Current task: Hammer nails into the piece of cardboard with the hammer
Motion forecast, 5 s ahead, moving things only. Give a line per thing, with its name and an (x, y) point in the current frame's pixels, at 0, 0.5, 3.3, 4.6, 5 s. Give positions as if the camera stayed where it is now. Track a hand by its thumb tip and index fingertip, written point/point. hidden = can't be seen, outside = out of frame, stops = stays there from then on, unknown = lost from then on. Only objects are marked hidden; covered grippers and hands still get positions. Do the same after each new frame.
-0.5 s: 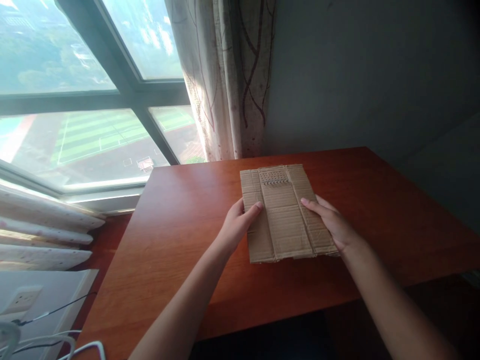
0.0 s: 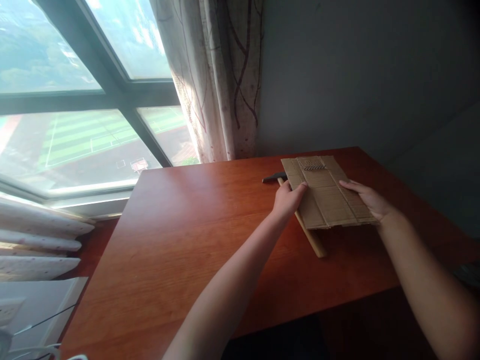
left hand: (307, 184)/(304, 183) (300, 181)/(294, 179) (294, 273)/(293, 285) (241, 224)/(246, 232) (240, 227)/(244, 232)
right hand: (339, 183)/(328, 182) (346, 171)/(342, 175) (237, 215)/(231, 215) (243, 206)/(239, 208) (244, 207)/(237, 209)

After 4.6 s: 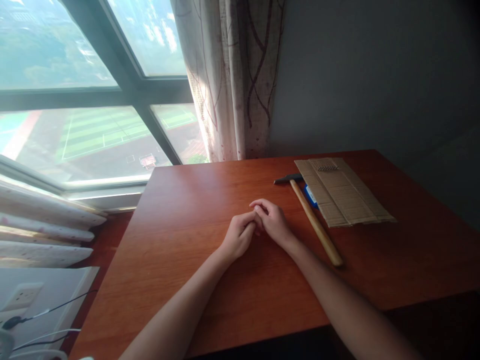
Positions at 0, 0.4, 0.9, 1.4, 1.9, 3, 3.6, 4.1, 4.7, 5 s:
left hand: (254, 226)/(259, 234) (252, 228)/(257, 234) (253, 227)/(255, 235) (252, 228)/(257, 236) (252, 230)/(258, 237) (254, 227)/(259, 235) (252, 226)/(255, 220) stops

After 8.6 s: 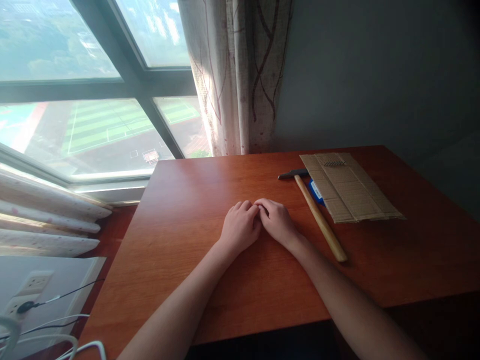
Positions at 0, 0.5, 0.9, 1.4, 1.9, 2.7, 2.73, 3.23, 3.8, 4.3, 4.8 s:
wooden-handled hammer: (316, 212) (316, 212) (316, 212) (303, 215) (270, 226) (264, 234) (264, 234) (204, 239) (180, 255) (179, 257) (173, 261)
left hand: (256, 220)/(259, 213) (255, 219)/(257, 219) (255, 219)/(258, 220) (255, 219)/(257, 220) (255, 202)/(254, 207) (245, 199)/(241, 208) (245, 198)/(240, 208) (193, 205)/(185, 215) (173, 216)/(165, 223) (172, 220)/(164, 226) (166, 221)/(155, 235)
right hand: (261, 207)/(253, 209) (290, 194)/(290, 185) (291, 196)/(293, 183) (295, 202)/(286, 185) (257, 216)/(252, 200) (252, 226)/(243, 202) (251, 227)/(242, 203) (251, 223)/(244, 207) (253, 220)/(246, 205) stops

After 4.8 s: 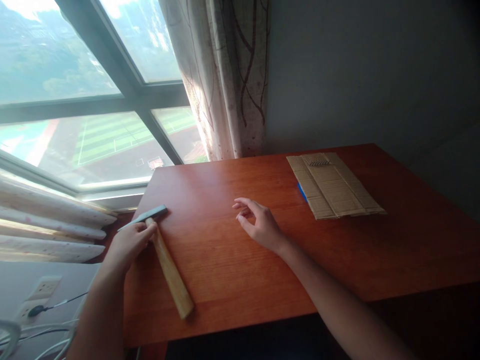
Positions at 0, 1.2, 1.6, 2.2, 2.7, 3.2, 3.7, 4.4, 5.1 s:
piece of cardboard: (331, 185) (331, 185) (325, 184) (244, 202) (234, 206) stops
metal nail: hidden hidden hidden hidden hidden hidden (214, 179) (175, 227) hidden
left hand: (161, 224)/(151, 237) (292, 190)/(290, 184) (311, 187)/(310, 180) (226, 204)/(228, 195) (201, 199)/(195, 188) (215, 186)/(217, 182) (214, 177)/(216, 178) (180, 225)/(179, 227) (209, 184)/(209, 182)
right hand: (241, 218)/(235, 204) (354, 165)/(359, 159) (343, 176)/(330, 181) (263, 190)/(260, 186) (248, 182)/(251, 166) (226, 193)/(230, 172) stops

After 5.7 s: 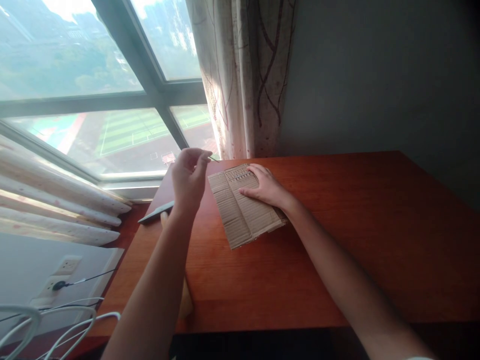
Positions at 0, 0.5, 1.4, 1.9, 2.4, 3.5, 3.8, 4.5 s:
metal nail: (213, 159) (186, 224) hidden hidden (188, 224) stops
metal nail: hidden hidden hidden (233, 176) (208, 178) hidden hidden (187, 220)
metal nail: hidden hidden hidden hidden hidden hidden (238, 174) (186, 215)
left hand: (209, 157)/(209, 158) (190, 222)/(190, 223) (231, 181)/(231, 179) (230, 175)/(233, 174) (205, 181)/(205, 180) (233, 180)/(233, 178) (236, 170)/(238, 171) (186, 218)/(186, 216)

